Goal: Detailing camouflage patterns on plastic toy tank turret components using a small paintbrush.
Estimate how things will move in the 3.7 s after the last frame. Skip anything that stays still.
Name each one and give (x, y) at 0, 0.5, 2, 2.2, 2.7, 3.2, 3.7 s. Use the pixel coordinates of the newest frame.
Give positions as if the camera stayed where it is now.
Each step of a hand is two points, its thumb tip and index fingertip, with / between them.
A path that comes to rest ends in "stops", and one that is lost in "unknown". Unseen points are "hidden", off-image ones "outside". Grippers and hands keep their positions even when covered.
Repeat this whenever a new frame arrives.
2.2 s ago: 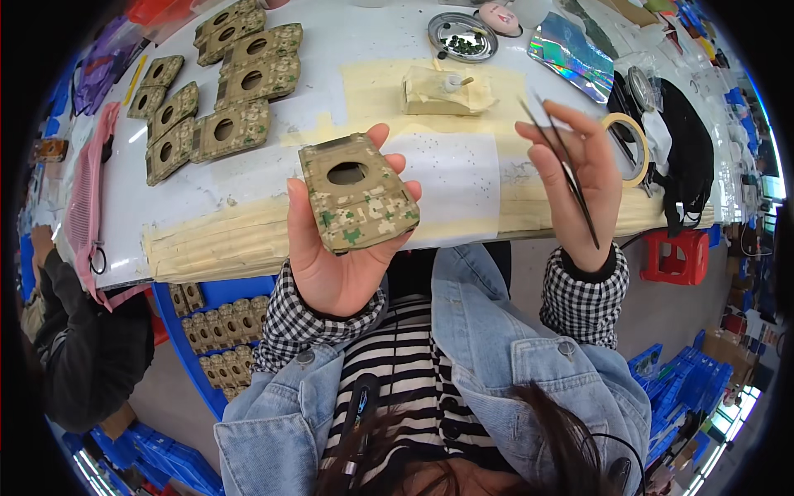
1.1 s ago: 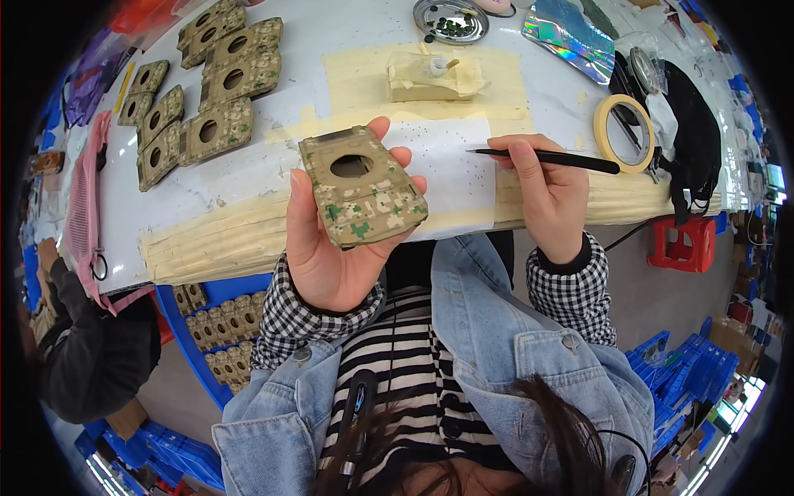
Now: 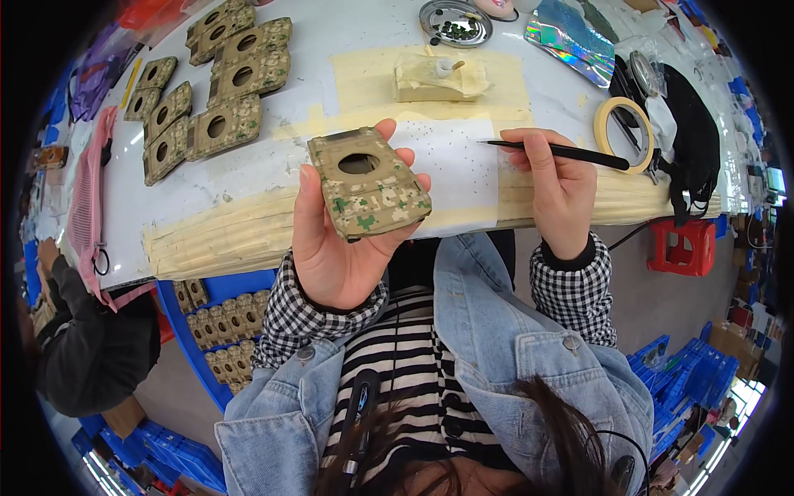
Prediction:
black tweezers: (557, 151) (582, 161) hidden hidden (511, 145) (510, 146) (507, 150)
left hand: (291, 166)/(384, 127) (307, 160)/(393, 126) unknown
right hand: (528, 137)/(510, 138) (550, 155)/(512, 147) unknown

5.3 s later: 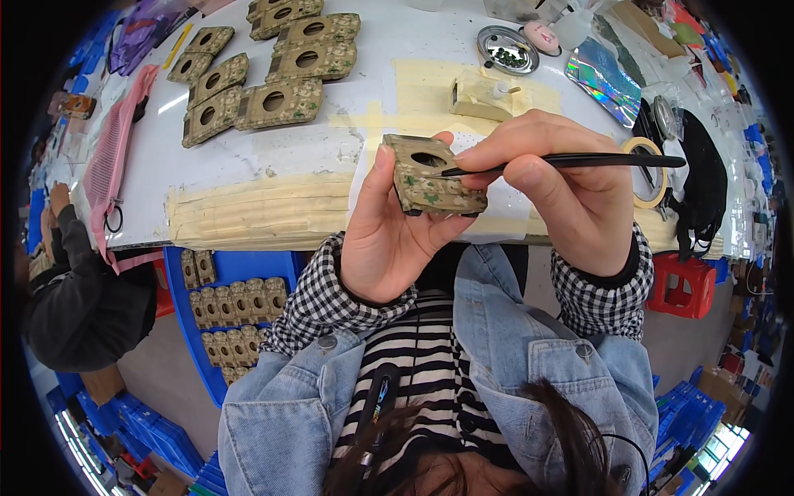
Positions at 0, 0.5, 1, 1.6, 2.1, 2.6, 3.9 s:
black tweezers: hidden (564, 162) (563, 161) (611, 137) (554, 119) (558, 160) (591, 127)
thin applicator stick with tape-wrapped end: (511, 91) (511, 91) (511, 91) (511, 91) (511, 88) (487, 150) (528, 93)

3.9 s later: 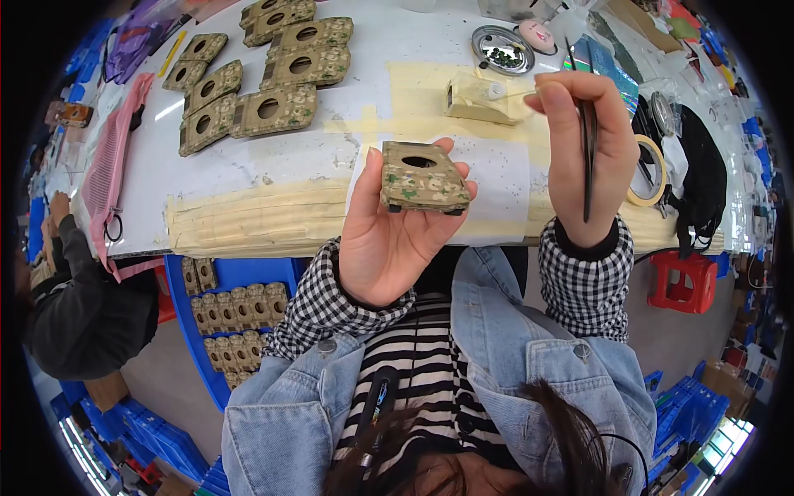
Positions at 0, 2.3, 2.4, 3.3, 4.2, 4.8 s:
black tweezers: (587, 128) (568, 166) (568, 166) (571, 166) (572, 171) (565, 173)
thin applicator stick with tape-wrapped end: (522, 94) (506, 92) stops
right hand: (540, 92)/(541, 87) (545, 153)/(530, 151) (545, 153)/(531, 150) (547, 152)/(532, 149) (516, 174)/(490, 166) (504, 179)/(483, 169)

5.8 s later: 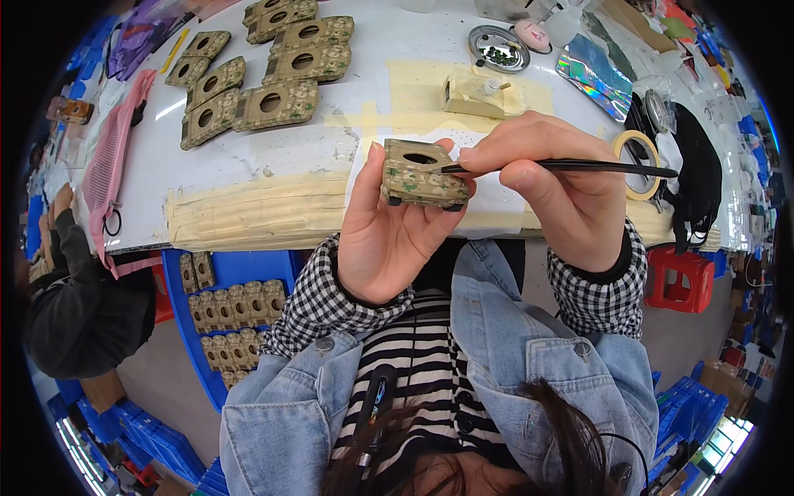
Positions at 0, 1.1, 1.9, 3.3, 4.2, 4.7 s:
black tweezers: (560, 166) (561, 166) (564, 171) (544, 239) stops
right hand: (493, 175)/(481, 160) (508, 172)/(480, 159) (512, 177)/(485, 159) (482, 253)/(467, 187) (489, 257)/(476, 190) (485, 256)/(475, 188)

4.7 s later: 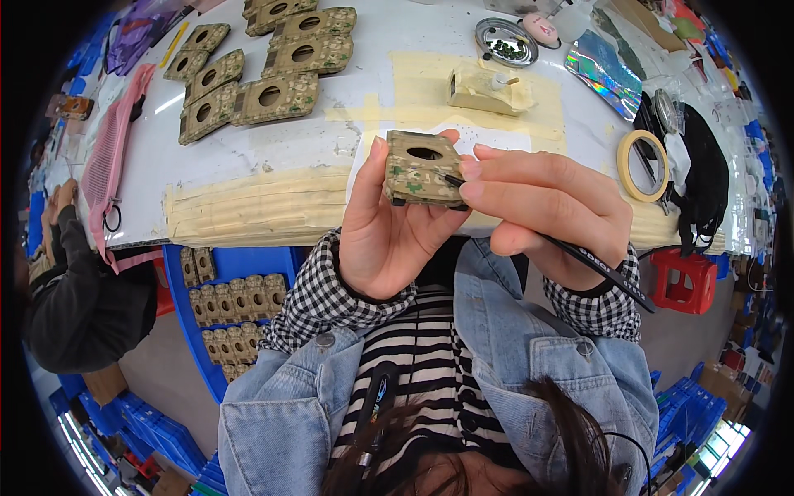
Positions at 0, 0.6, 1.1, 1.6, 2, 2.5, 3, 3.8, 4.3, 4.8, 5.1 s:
camouflage toy tank hull: (426, 169) (427, 168) (429, 168) (428, 169) (427, 168) (426, 167) (412, 161) (377, 142) (218, 147) (258, 140) (322, 123)
black tweezers: (553, 242) (584, 202) (560, 200) (561, 221) (557, 226) (573, 204) (554, 112) hidden hidden (678, 264) (641, 174)
right hand: (488, 261)/(480, 188) (546, 233)/(527, 162) (504, 201)/(509, 153) (483, 226)/(480, 177) (477, 230)/(474, 181) (520, 212)/(511, 151) (519, 88)/(530, 70) (633, 485)/(631, 462) (622, 445)/(597, 465) (743, 320)/(684, 232) (613, 143)/(616, 140)

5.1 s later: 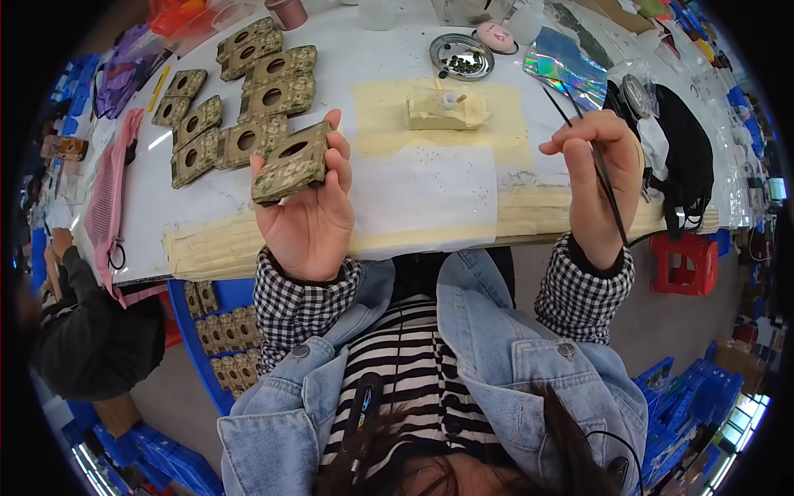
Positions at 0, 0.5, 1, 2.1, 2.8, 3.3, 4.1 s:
camouflage toy tank hull: (292, 164) (303, 165) (337, 172) (397, 190) (396, 191) (395, 192) (373, 191)
black tweezers: (598, 167) (510, 118) (550, 126) (517, 169) (510, 165) (510, 165) (522, 118)
thin applicator stick with tape-wrapped end: (459, 98) (461, 98) (484, 90) (452, 167) (449, 166) (451, 165) (455, 100)
left hand: (250, 162)/(339, 114) (257, 162)/(343, 119) (291, 159)/(383, 132) (345, 167)/(430, 158) (346, 168)/(428, 157) (344, 169)/(425, 158) (317, 172)/(402, 149)
right hand: (565, 142)/(569, 137) (473, 107)/(482, 89) (506, 93)/(517, 85) (470, 155)/(463, 148) (466, 153)/(461, 146) (469, 150)/(461, 146) (488, 94)/(500, 65)

